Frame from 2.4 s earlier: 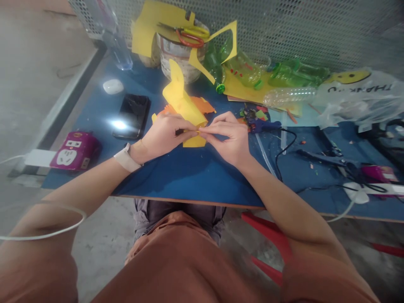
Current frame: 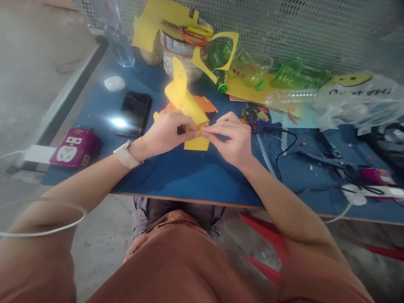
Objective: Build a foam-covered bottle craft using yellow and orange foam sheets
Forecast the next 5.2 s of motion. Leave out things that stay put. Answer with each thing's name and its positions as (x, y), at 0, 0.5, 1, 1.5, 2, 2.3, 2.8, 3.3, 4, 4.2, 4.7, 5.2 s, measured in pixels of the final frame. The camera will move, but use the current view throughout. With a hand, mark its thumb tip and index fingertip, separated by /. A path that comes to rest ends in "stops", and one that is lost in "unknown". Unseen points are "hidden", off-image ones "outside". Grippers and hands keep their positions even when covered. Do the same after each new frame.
small yellow foam strip: (197, 141) (198, 139) (198, 139) (198, 139) (199, 137) (198, 137) (199, 137) (201, 133) stops
left hand: (198, 133)/(192, 136) (198, 130)/(193, 135) (199, 131)/(196, 134) (199, 129)/(195, 135) (199, 131)/(197, 134) stops

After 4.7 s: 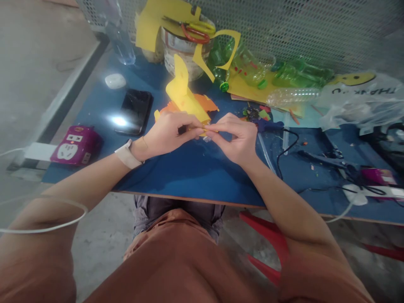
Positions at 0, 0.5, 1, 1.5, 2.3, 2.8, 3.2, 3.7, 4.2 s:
small yellow foam strip: (203, 131) (204, 131) (204, 133) (204, 134) (201, 138) (201, 137) (199, 128) (199, 127) (201, 119)
left hand: (203, 131)/(199, 134) (200, 131)/(200, 133) (202, 131)/(200, 136) (200, 132)/(200, 137) (201, 136)/(199, 137) (200, 138)/(200, 137) (196, 123)/(195, 124) (193, 123)/(194, 123) (199, 122)/(195, 120)
right hand: (205, 132)/(201, 131) (205, 131)/(202, 131) (205, 132)/(204, 133) (205, 133)/(204, 134) (204, 136)/(203, 138) (202, 137)/(201, 140) (202, 135)/(207, 119) (209, 130)/(210, 130) (268, 131)/(265, 119)

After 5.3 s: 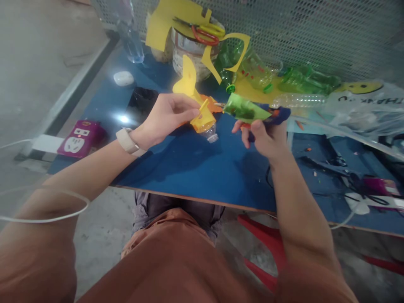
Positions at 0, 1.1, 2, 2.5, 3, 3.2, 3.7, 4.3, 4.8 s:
blue and green hot glue gun: (256, 112) (231, 127) (232, 127) (232, 127) (234, 125) (237, 123) (241, 121) (244, 118) (247, 115)
right hand: (251, 119)/(240, 131) (225, 132)/(233, 146) (225, 133)/(233, 143) (221, 135)/(237, 144) (224, 132)/(233, 142) (227, 130)/(236, 142) (232, 126)/(242, 142) (235, 123)/(243, 139) (238, 123)/(245, 137)

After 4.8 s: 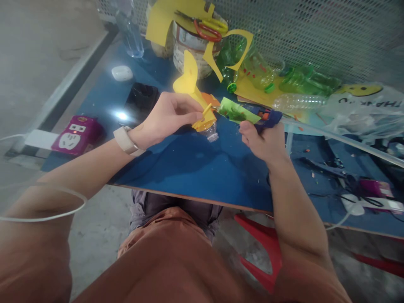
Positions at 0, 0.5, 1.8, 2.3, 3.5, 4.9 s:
small yellow foam strip: (206, 109) (208, 111) (203, 107) (206, 115) (212, 120) (214, 120)
blue and green hot glue gun: (249, 114) (263, 104) (277, 133) stops
left hand: (205, 119)/(200, 114) (210, 121)/(201, 114) (210, 114)/(203, 115) (211, 120)/(206, 117) (217, 126)/(217, 119) (214, 134)/(219, 119)
right hand: (239, 122)/(246, 137) (253, 119)/(262, 116) (254, 119)/(258, 108) (207, 124)/(212, 124) (216, 122)/(217, 121) (216, 119)/(215, 116)

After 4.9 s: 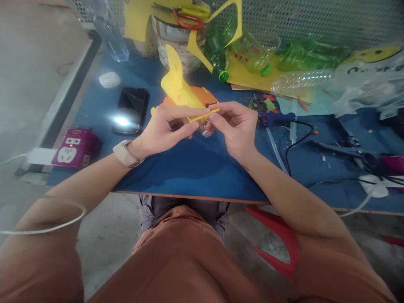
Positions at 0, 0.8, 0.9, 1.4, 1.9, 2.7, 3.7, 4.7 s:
small yellow foam strip: (204, 115) (198, 117) (198, 117) (196, 120) (197, 122) (190, 115) stops
left hand: (204, 131)/(209, 113) (198, 123)/(205, 117) (199, 122)/(204, 116) (204, 123)/(203, 124) (206, 125)/(200, 126) (201, 116)/(194, 119) stops
right hand: (205, 114)/(206, 110) (203, 122)/(205, 117) (202, 122)/(205, 118) (202, 124)/(202, 121) (196, 131)/(203, 125) (201, 125)/(204, 125) (198, 130)/(202, 129) (195, 134)/(204, 130)

